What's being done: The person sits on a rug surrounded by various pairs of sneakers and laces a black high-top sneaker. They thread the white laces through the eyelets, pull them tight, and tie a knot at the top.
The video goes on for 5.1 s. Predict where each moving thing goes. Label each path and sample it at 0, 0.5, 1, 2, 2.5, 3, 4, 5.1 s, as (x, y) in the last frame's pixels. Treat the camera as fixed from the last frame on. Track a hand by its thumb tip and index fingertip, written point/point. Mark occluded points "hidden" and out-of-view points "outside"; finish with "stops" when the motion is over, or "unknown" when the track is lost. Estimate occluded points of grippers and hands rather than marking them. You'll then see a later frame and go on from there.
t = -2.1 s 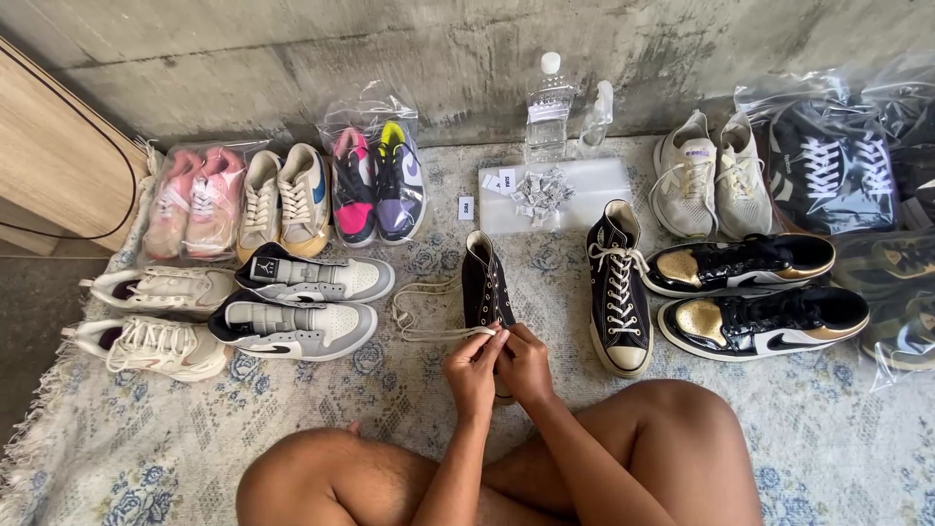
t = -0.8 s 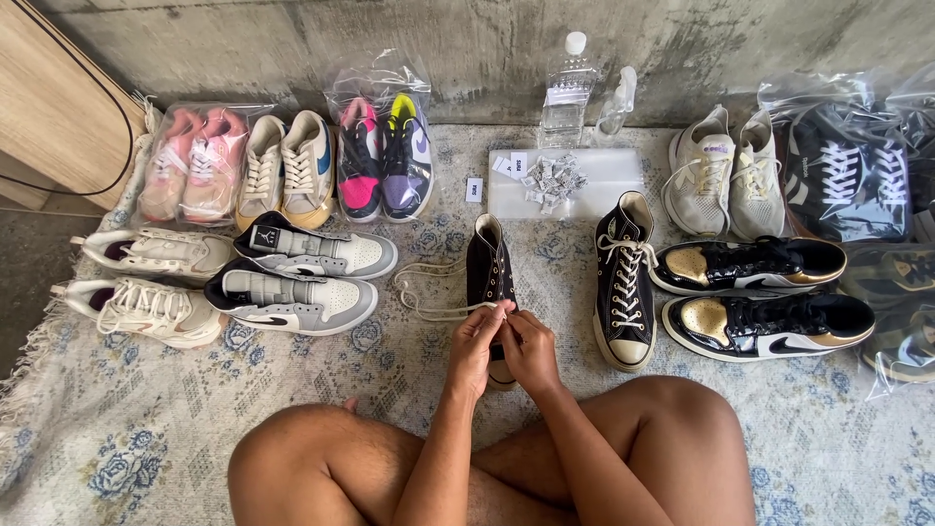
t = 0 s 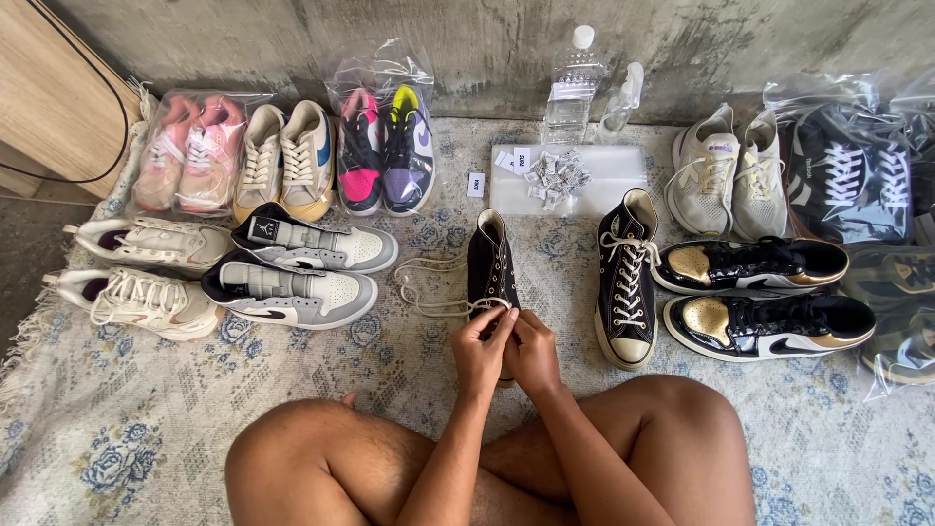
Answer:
white shoelace: (450, 305) (447, 306) (492, 305) (473, 303) stops
black high-top sneaker: (492, 286) (490, 286) (496, 291) (485, 294) (473, 285) (478, 285) (492, 294) (492, 294)
left hand: (515, 314)/(509, 308) (503, 302)/(504, 299) (480, 294)/(485, 296) (474, 276)/(479, 275) (503, 307)/(504, 309) (498, 300)/(502, 300) (402, 270)/(399, 269) (366, 264)/(368, 259)
right hand: (507, 322)/(499, 327) (510, 323)/(504, 328) (529, 316)/(528, 315) (503, 330)/(534, 292) (513, 317)/(511, 307) (510, 318)/(501, 319) (559, 339)/(551, 359) (560, 346)/(563, 353)

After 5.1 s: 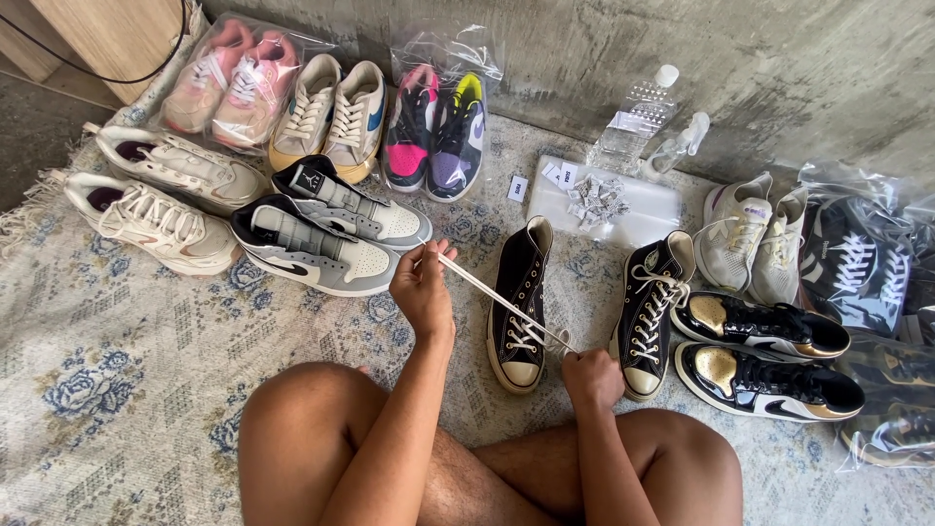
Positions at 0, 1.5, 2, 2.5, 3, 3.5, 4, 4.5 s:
white shoelace: (508, 307) (508, 316) (562, 322) (571, 327) (573, 331) (565, 327) (576, 324) (589, 302)
left hand: (433, 245)/(432, 240) (462, 244)/(460, 230) (559, 309)/(554, 259) (560, 326)/(583, 286) (570, 332)/(580, 280) (571, 325)/(561, 340) (558, 320)/(556, 318) (527, 298)/(528, 298)
right hand: (577, 364)/(576, 370) (542, 355)/(581, 341) (580, 318)/(583, 296) (569, 321)/(568, 316) (571, 316)/(571, 315) (565, 316)/(572, 311) (628, 307)/(634, 304) (742, 319)/(745, 320)

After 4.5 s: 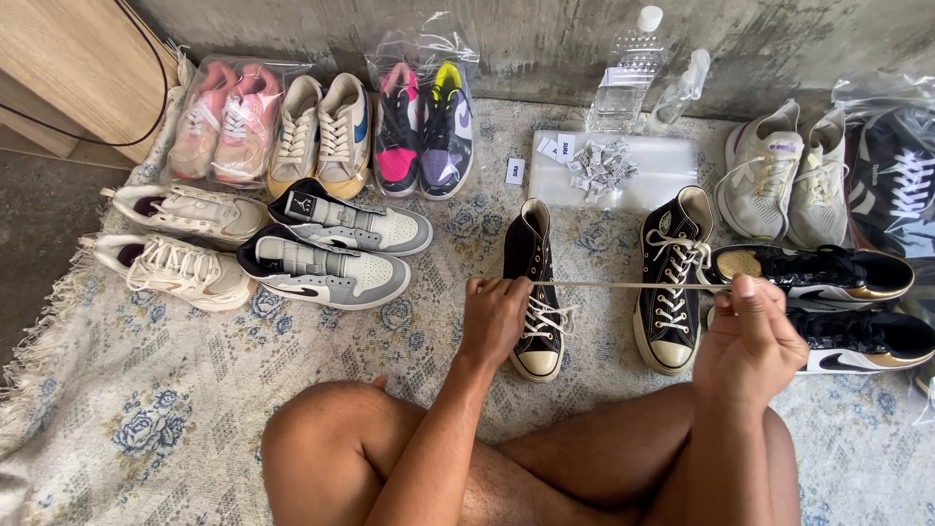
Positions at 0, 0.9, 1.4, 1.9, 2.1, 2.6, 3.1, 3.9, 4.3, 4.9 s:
white shoelace: (584, 286) (585, 290) (611, 318) (598, 326) (576, 328) (545, 314) (556, 320) (564, 309) stops
black high-top sneaker: (533, 289) (530, 291) (530, 291) (529, 285) (539, 284) (536, 282) (538, 282) (544, 285) stops
left hand: (527, 288)/(528, 288) (447, 288)/(450, 298) (486, 307)/(493, 322) (537, 302)/(543, 293) (548, 304)/(558, 295) (535, 306)/(544, 293) (544, 307)/(554, 307) (549, 306)/(554, 301) (557, 303)/(557, 295) (550, 314)/(552, 305)
right hand: (749, 287)/(751, 288) (827, 304)/(820, 301) outside outside (596, 308)/(588, 307) (543, 316)/(544, 312) (559, 308)/(556, 311) (558, 271)/(551, 276) (566, 277)/(563, 278) (567, 280)/(566, 284)

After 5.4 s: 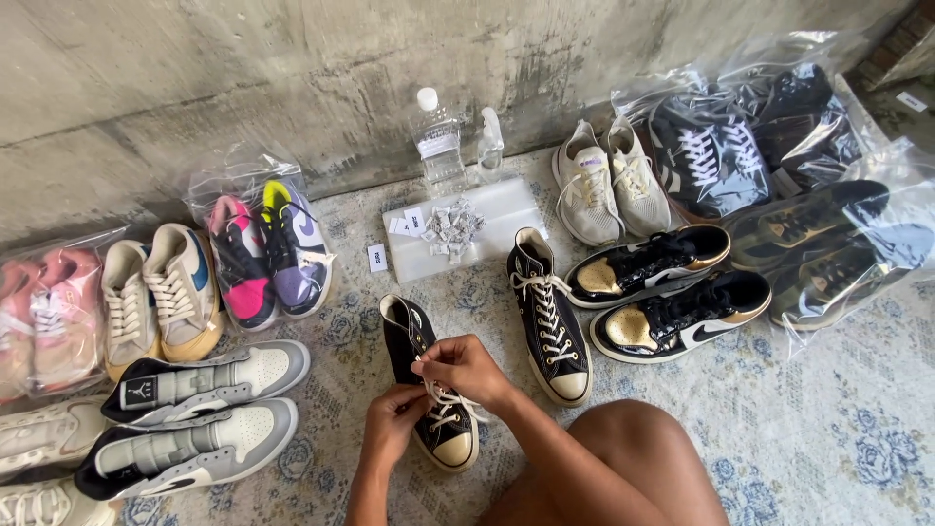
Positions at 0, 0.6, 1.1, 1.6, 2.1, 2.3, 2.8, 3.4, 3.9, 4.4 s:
white shoelace: (443, 399) (439, 397) (431, 394) (423, 390) (417, 401) (422, 402) (428, 384) (418, 382) (400, 431) (362, 468)
black high-top sneaker: (424, 378) (421, 375) (411, 382) (399, 382) (395, 385) (399, 386) (401, 391) (399, 392) (389, 407) (389, 407)
left hand: (430, 401)/(432, 392) (430, 405)/(431, 399) (430, 402)/(428, 397) (426, 403)/(408, 392) (430, 396)/(407, 394) (428, 399)/(412, 408) (425, 410)/(421, 398) (420, 405)/(423, 397) (381, 379)/(386, 386) (302, 403)/(313, 392)
right hand: (417, 371)/(420, 375) (415, 366)/(416, 370) (413, 365)/(415, 367) (401, 373)/(398, 374) (405, 384)/(404, 381) (394, 394)/(391, 395) (389, 360)/(390, 360) (337, 358)/(344, 364) (433, 476)/(433, 479) (463, 416)/(483, 442)

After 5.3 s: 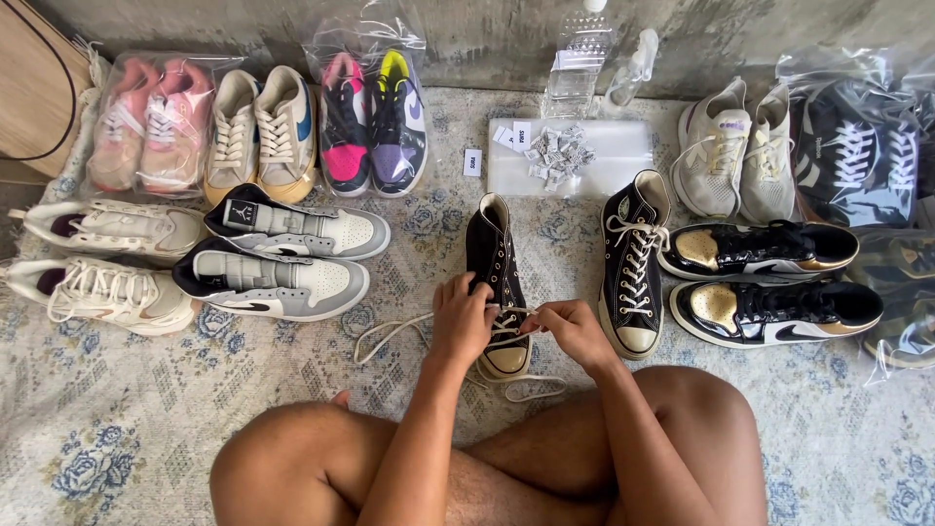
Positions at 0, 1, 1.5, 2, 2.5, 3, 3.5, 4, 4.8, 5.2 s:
white shoelace: (507, 317) (518, 306) (519, 305) (520, 305) (507, 305) (513, 307) (511, 324) (525, 322) (531, 301) (530, 300)
black high-top sneaker: (497, 286) (509, 284) (509, 284) (509, 284) (509, 284) (509, 284) (506, 277) (515, 277) stops
left hand: (496, 307)/(489, 297) (482, 315)/(476, 323) (465, 313)/(463, 319) (463, 309)/(460, 315) (462, 288)/(467, 297) (477, 285)/(482, 296) (530, 331)/(528, 348) (494, 295)/(506, 296) (497, 300)/(496, 293) (506, 297)/(500, 302)
right hand: (542, 313)/(523, 327) (570, 288)/(566, 308) (587, 299)/(579, 316) (591, 302)/(584, 316) (578, 327)/(585, 339) (536, 315)/(548, 296) (509, 309)/(508, 301) (518, 299)/(513, 294) (548, 278)/(544, 279) (547, 278)/(544, 279)

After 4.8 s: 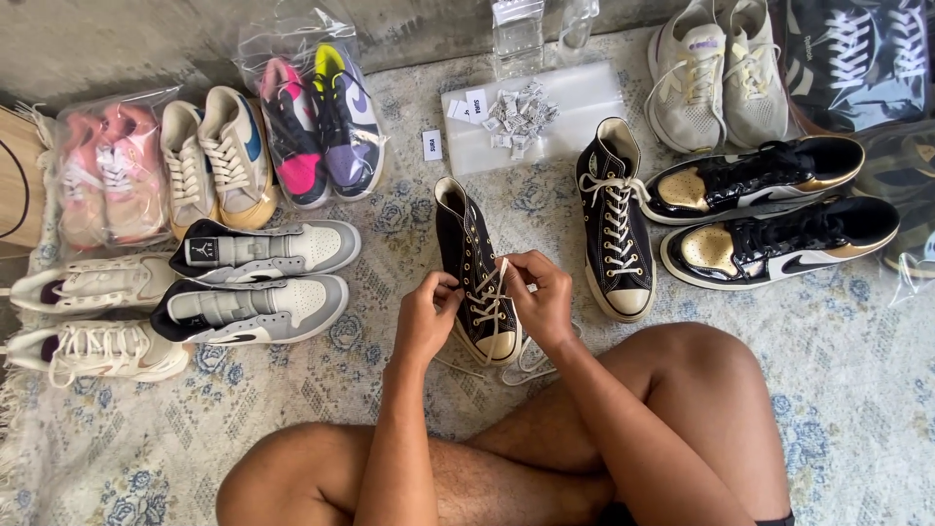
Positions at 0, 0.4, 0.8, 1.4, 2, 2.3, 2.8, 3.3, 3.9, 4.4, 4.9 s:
white shoelace: (492, 289) (491, 289) (491, 291) (490, 285) (484, 289) (492, 289) (490, 287) (489, 292) (479, 295) (480, 291) (479, 308)
left hand: (459, 293)/(458, 286) (469, 288)/(464, 294) (457, 287)/(461, 279) (483, 300)/(488, 294) (453, 310)/(457, 309) (471, 307)/(469, 277) (489, 300)/(496, 301) (481, 304)/(483, 313) (422, 343)/(421, 354) (398, 349)/(402, 361) (473, 319)/(475, 295)
right hand: (505, 264)/(500, 265) (502, 264)/(500, 266) (499, 268)/(497, 268) (501, 270)/(495, 267) (513, 261)/(507, 261) (512, 262)/(506, 264) (498, 273)/(493, 273) (495, 270)/(490, 271) (515, 256)/(507, 256) (519, 254)/(513, 254) (476, 294)/(473, 294)

